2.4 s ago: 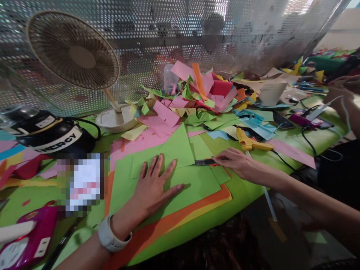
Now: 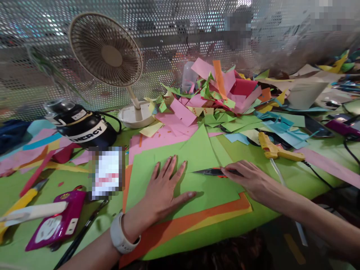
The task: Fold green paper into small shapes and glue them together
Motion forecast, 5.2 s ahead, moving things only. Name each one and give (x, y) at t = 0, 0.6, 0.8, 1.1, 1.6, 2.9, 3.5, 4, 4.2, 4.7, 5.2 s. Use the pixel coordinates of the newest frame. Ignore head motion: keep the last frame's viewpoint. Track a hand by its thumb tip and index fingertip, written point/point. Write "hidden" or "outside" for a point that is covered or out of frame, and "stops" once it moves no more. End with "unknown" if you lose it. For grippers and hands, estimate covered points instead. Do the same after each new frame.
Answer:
red and black utility knife: (215, 173) (210, 173) (210, 173) (206, 173) (202, 175) (190, 176) (180, 176) (189, 197) (215, 152) (243, 138) (243, 138)
creased green paper sheet: (188, 156) (189, 156) (186, 156) (187, 156) (185, 156) (185, 156) (189, 155) (189, 157) (191, 158) (188, 155) (191, 148)
left hand: (193, 194)/(186, 162) (180, 169)/(178, 158) (174, 163)/(171, 161) (173, 165)/(171, 163) (173, 165)/(170, 162) (174, 165)/(171, 163) (174, 164)/(170, 163) (175, 164)/(171, 157) (176, 168)/(171, 153) (176, 169)/(175, 153) (176, 146)/(169, 141)
right hand: (244, 179)/(217, 171) (242, 180)/(215, 173) (241, 180)/(215, 173) (235, 181)/(210, 173) (230, 182)/(205, 173) (216, 182)/(192, 174) (210, 185)/(186, 176) (218, 196)/(195, 190) (238, 161)/(218, 151) (203, 156)/(201, 140) (212, 139)/(213, 139)

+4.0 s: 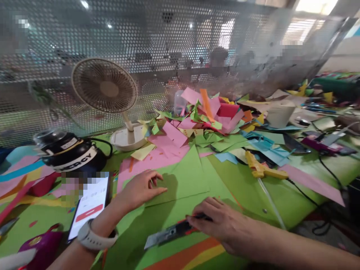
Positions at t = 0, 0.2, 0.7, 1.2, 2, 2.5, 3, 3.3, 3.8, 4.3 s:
red and black utility knife: (178, 230) (203, 176) (227, 160) stops
creased green paper sheet: (180, 180) (183, 181) (179, 178) (182, 170) (185, 179) (173, 153) (180, 182) (180, 180) (191, 180) (184, 173)
left hand: (166, 189)/(161, 181) (166, 193)/(162, 176) (167, 195)/(166, 177) (167, 170)/(160, 164) (177, 186)/(167, 179) (159, 179)/(167, 166) (173, 207)/(179, 201) (170, 205)/(178, 204) (167, 211)/(177, 204) (172, 185)/(162, 158)
right hand: (210, 224)/(186, 219) (227, 182)/(207, 174) (194, 179)/(192, 161) (202, 160)/(203, 160) (189, 168)/(180, 153) (193, 154)/(187, 153) (199, 195)/(196, 193) (196, 196)/(196, 195) (204, 171)/(210, 184) (203, 176)/(215, 178)

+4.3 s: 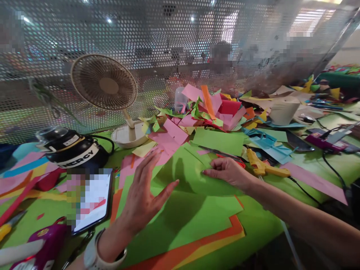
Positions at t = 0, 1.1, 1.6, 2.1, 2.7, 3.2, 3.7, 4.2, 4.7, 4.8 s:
creased green paper sheet: (184, 171) (188, 193) (196, 218) (195, 207) (184, 197) (186, 202) (176, 186) (177, 184) (169, 186) (170, 186)
left hand: (173, 182)/(163, 156) (177, 204)/(181, 176) (185, 241)/(193, 202) (188, 247)/(190, 199) (175, 229)/(178, 186) (176, 242)/(183, 205) (155, 214)/(167, 206) (172, 200)/(173, 205) (148, 202)/(145, 204) (155, 206)/(156, 195)
right hand: (203, 173)/(215, 176) (197, 189)/(194, 194) (221, 198)/(216, 213) (222, 197)/(219, 202) (177, 170)/(175, 161) (202, 208)/(191, 191) (199, 197)/(194, 199) (187, 196)/(189, 197) (190, 191)/(191, 194) (189, 191)/(191, 194)

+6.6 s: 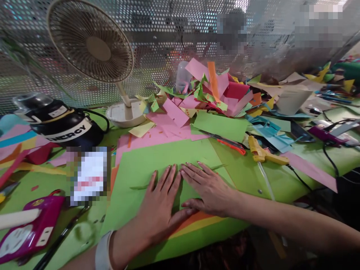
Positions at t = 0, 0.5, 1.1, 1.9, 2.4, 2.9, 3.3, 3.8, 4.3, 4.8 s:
left hand: (191, 211)/(183, 173) (192, 210)/(182, 172) (183, 215)/(175, 173) (180, 217)/(176, 175) (157, 222)/(151, 181) (196, 218)/(186, 171) (168, 223)/(161, 176) (152, 204)/(144, 171) (162, 186)/(168, 182) (166, 176)/(166, 177)
right hand: (183, 207)/(181, 172) (186, 203)/(182, 171) (186, 203)/(179, 171) (194, 199)/(190, 166) (215, 186)/(212, 161) (189, 197)/(180, 172) (209, 189)/(202, 165) (210, 177)/(204, 168) (196, 177)/(193, 178) (190, 170)/(192, 172)

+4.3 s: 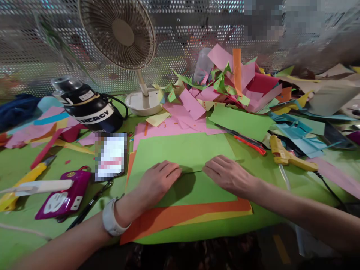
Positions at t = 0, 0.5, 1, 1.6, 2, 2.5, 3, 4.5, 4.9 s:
creased green paper sheet: (191, 159) (190, 157) (196, 156) (195, 154) (194, 154) (196, 154) (196, 155) (186, 158) (196, 157)
left hand: (176, 176)/(182, 173) (180, 167)/(179, 168) (203, 192)/(196, 162) (202, 195)/(198, 163) (199, 196)/(197, 163) (201, 195)/(196, 162) (203, 195)/(196, 161) (158, 193)/(149, 154) (200, 200)/(193, 160)
right hand: (210, 172)/(206, 173) (204, 164)/(205, 167) (203, 162)/(205, 165) (234, 156)/(234, 160) (198, 190)/(198, 163) (199, 189)/(200, 162) (203, 186)/(201, 163) (230, 184)/(230, 157) (232, 185)/(231, 158)

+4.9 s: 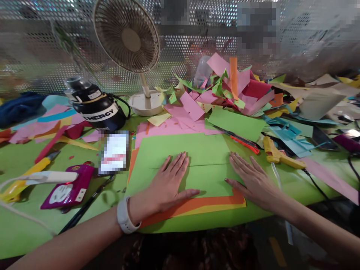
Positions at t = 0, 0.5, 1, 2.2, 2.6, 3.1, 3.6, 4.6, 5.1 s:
creased green paper sheet: (196, 154) (192, 154) (192, 155) (194, 154) (192, 154) (181, 155) (190, 154) (192, 163) (187, 166)
left hand: (198, 194)/(193, 157) (198, 196)/(191, 159) (197, 196)/(192, 158) (197, 165)/(183, 172) (193, 169)/(177, 173) (155, 172)/(138, 177) (178, 159)/(174, 163) (192, 137)/(188, 142) (187, 135)/(183, 142)
right hand: (229, 181)/(228, 157) (195, 164)/(205, 166) (194, 170)/(210, 168) (194, 171)/(208, 171) (192, 171)/(209, 171) (193, 171)/(209, 171) (205, 162)/(209, 160) (217, 166)/(192, 159) (195, 169)/(184, 167)

